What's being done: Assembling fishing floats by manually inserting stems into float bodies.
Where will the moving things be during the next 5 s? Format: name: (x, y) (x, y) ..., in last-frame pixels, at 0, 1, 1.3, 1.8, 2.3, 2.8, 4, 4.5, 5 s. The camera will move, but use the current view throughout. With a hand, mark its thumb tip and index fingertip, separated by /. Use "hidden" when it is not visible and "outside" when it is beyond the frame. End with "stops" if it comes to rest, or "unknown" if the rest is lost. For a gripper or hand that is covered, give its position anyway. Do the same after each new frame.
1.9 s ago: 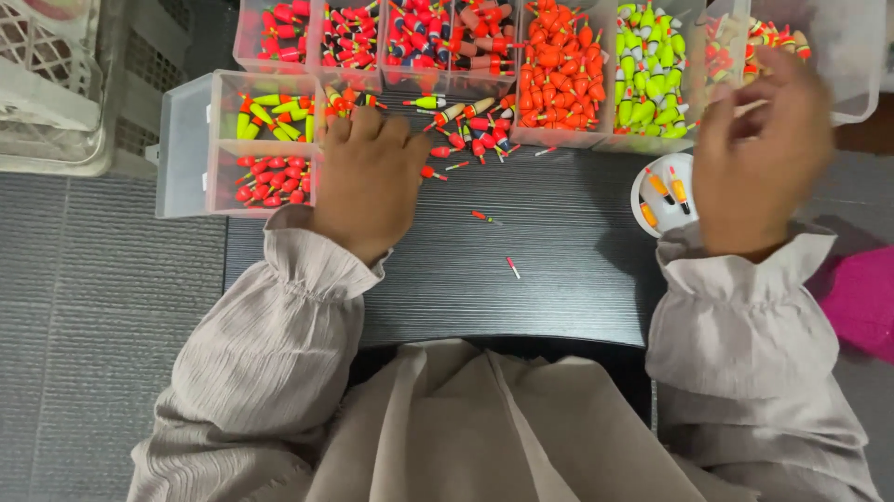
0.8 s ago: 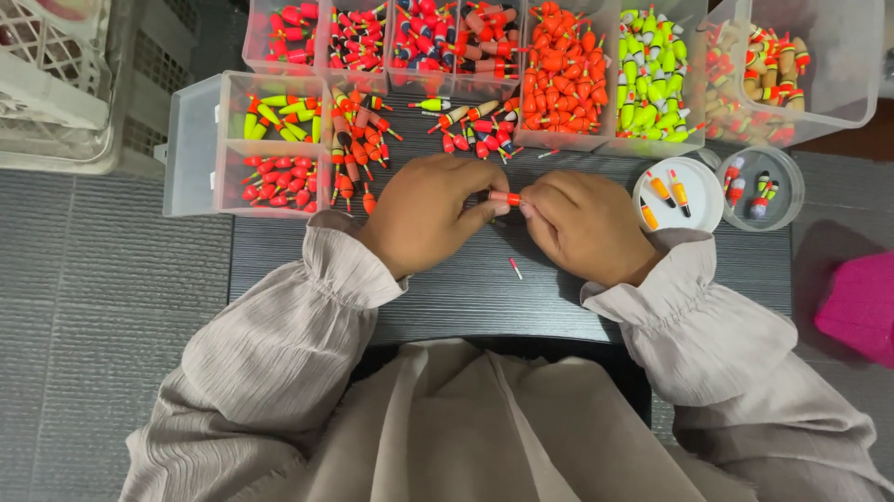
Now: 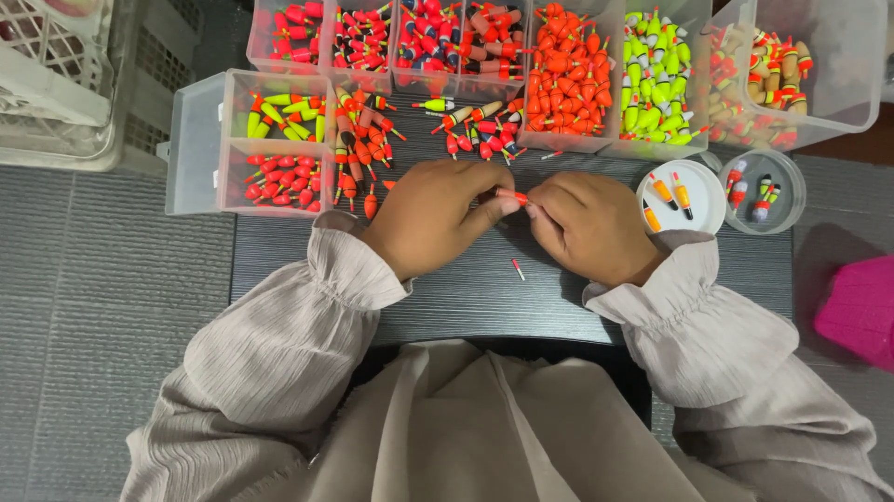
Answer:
brown float with red bands: (511, 197) (514, 203) (517, 201) (513, 200) (528, 47) hidden hidden hidden hidden
left hand: (512, 202)/(515, 190) (504, 202)/(506, 195) (503, 196)/(504, 196) (503, 200)/(506, 192) (338, 110)/(363, 86) (286, 102)/(331, 82) (395, 123)/(362, 66) (397, 133)/(386, 73) (385, 119)/(382, 77)
right hand: (530, 205)/(528, 198) (531, 209)/(528, 201) (534, 207)/(530, 200) (533, 203)/(530, 197) (521, 50)/(526, 51) (463, 53)/(464, 49) (466, 37)/(459, 40) (451, 84)/(439, 65) (436, 124)/(444, 117)

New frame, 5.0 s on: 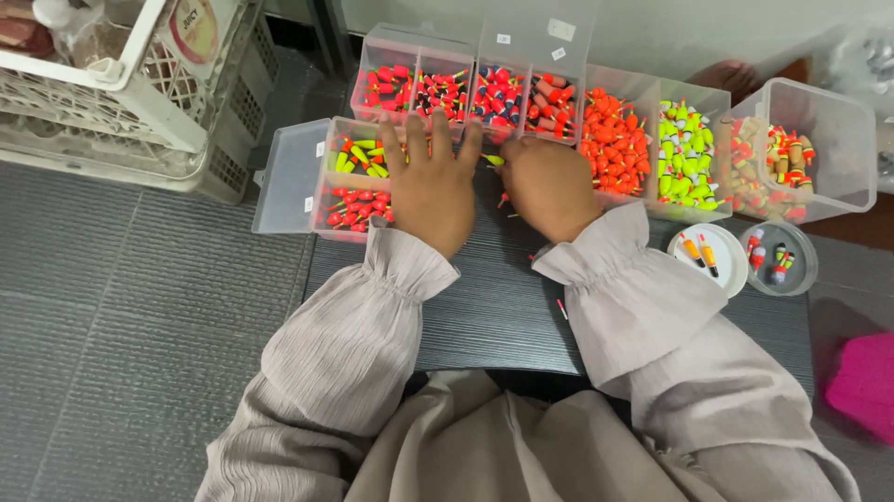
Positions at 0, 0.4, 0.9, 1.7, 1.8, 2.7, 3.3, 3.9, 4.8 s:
neon yellow and white float: (494, 160) (560, 217) (588, 259) (586, 254) (583, 254) (586, 255) (596, 243) hidden hidden
small red float: hidden hidden (553, 169) (553, 169) (553, 169) (553, 169) (553, 169) (575, 196) (606, 235)
left hand: (469, 160)/(473, 126) (552, 215)/(546, 206) (577, 254)/(572, 252) (576, 245)/(574, 244) (576, 244)/(573, 245) (577, 247)/(572, 249) (580, 244)/(579, 231) (529, 204)/(546, 176) (588, 254)/(583, 244)
right hand: (504, 169)/(509, 164) (565, 227)/(569, 208) (590, 260)/(594, 247) (588, 260)/(595, 230) (587, 254)/(590, 238) (588, 262)/(595, 237) (597, 244)/(602, 230) (647, 217)/(660, 187) (593, 262)/(586, 255)

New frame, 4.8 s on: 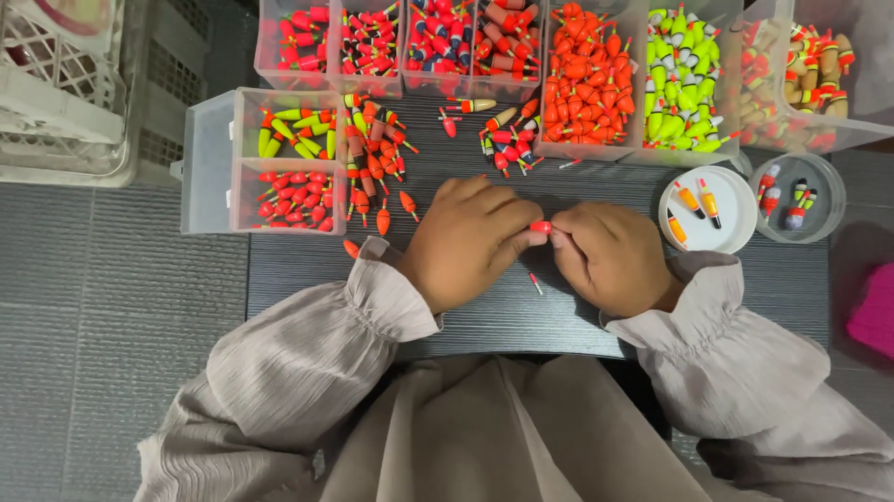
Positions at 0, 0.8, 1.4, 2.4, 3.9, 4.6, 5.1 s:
small red float: (541, 227) (536, 229) (488, 186) hidden hidden hidden hidden
orange oval float: (351, 248) (351, 248) (351, 248) (351, 248) (461, 172) (462, 180) (467, 154)
left hand: (541, 235)/(537, 221) (544, 238)/(536, 218) (493, 185)/(494, 168) (309, 179)/(266, 141) (463, 179)/(464, 169) (452, 171)/(461, 163) (466, 163)/(466, 150)
right hand: (556, 236)/(550, 226) (554, 237)/(550, 228) (503, 187)/(501, 175) (413, 243)/(396, 218) (481, 189)/(476, 177) (475, 194)/(472, 184) (488, 182)/(485, 173)

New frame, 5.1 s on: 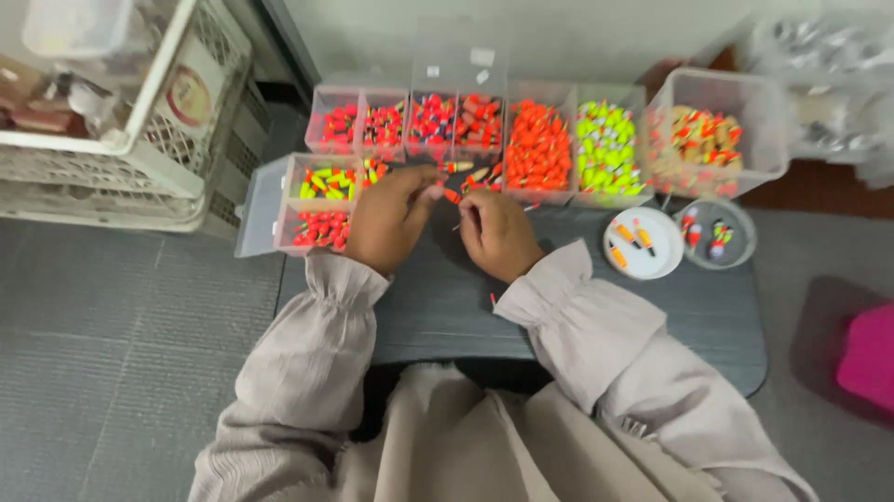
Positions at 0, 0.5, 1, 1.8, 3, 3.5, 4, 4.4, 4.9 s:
orange oval float: (388, 247) (388, 247) (388, 247) (428, 243) (469, 232) (472, 237) (478, 231) (514, 178) hidden
left hand: (441, 187)/(443, 181) (458, 192)/(458, 206) (357, 260)/(350, 253) (417, 254)/(416, 257) (430, 224)/(433, 227) (436, 227)/(439, 235) (430, 220)/(437, 228) (348, 213)/(359, 212) (360, 214)/(364, 212)
right hand: (465, 211)/(461, 203) (470, 218)/(465, 210) (531, 171)/(532, 157) (435, 257)/(428, 235) (466, 236)/(469, 221) (464, 240)/(460, 234) (456, 234)/(463, 226) (492, 175)/(493, 158) (393, 216)/(396, 206)

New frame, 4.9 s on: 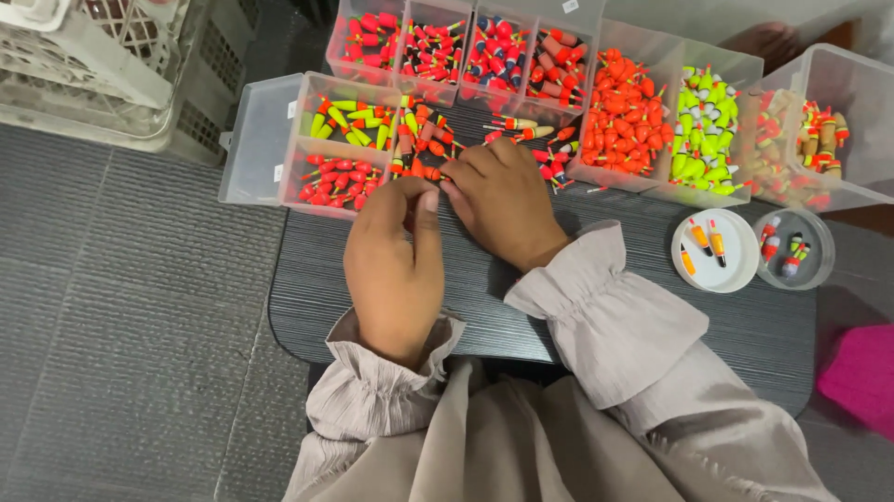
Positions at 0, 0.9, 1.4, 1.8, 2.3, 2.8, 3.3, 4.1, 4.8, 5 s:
orange oval float: (512, 143) (512, 143) (512, 143) (512, 143) (512, 143) (512, 143) (512, 143) (504, 147) (470, 212) (462, 204)
orange oval float: (432, 173) (451, 215) (459, 221) (465, 220) (456, 217) (465, 215) (461, 209) hidden hidden hidden
left hand: (428, 194)/(431, 189) (446, 197)/(439, 205) (462, 203)/(447, 219) (464, 203)/(448, 213) (473, 215)/(459, 209) (475, 214)/(460, 209) (473, 211)/(462, 202) (451, 204)/(443, 174) (461, 207)/(455, 214) (462, 206)/(461, 197)
right hand: (443, 183)/(447, 170) (456, 221)/(452, 208) (459, 225)/(456, 215) (469, 224)/(460, 217) (474, 225)/(467, 219) (482, 220)/(473, 214) (476, 214)/(471, 206) (510, 157)/(518, 144) (475, 213)/(467, 198) (474, 210)/(469, 197)

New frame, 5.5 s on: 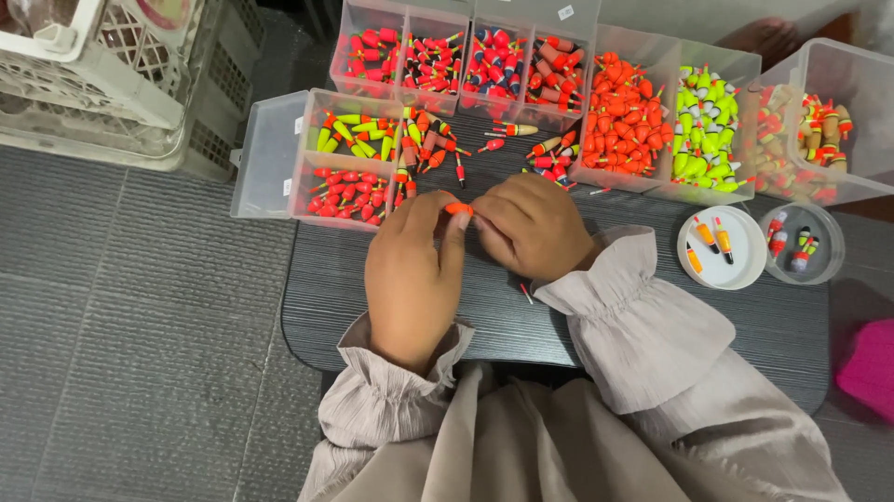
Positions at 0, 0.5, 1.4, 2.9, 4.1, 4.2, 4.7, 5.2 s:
orange oval float: (460, 209) (476, 224) (479, 227) hidden hidden hidden hidden hidden
orange oval float: (450, 196) (450, 196) (450, 196) (447, 202) (465, 216) (470, 224) (470, 223) (463, 216)
left hand: (463, 211)/(455, 206) (483, 226)/(482, 218) (486, 230)/(482, 220) (446, 206)/(449, 190) (471, 215)/(464, 205) (459, 211)/(452, 212) (465, 212)/(450, 213) (469, 216)/(461, 206)
right hand: (474, 221)/(471, 207) (492, 232)/(485, 223) (497, 235)/(491, 225) (463, 210)/(463, 199) (481, 225)/(478, 215) stops

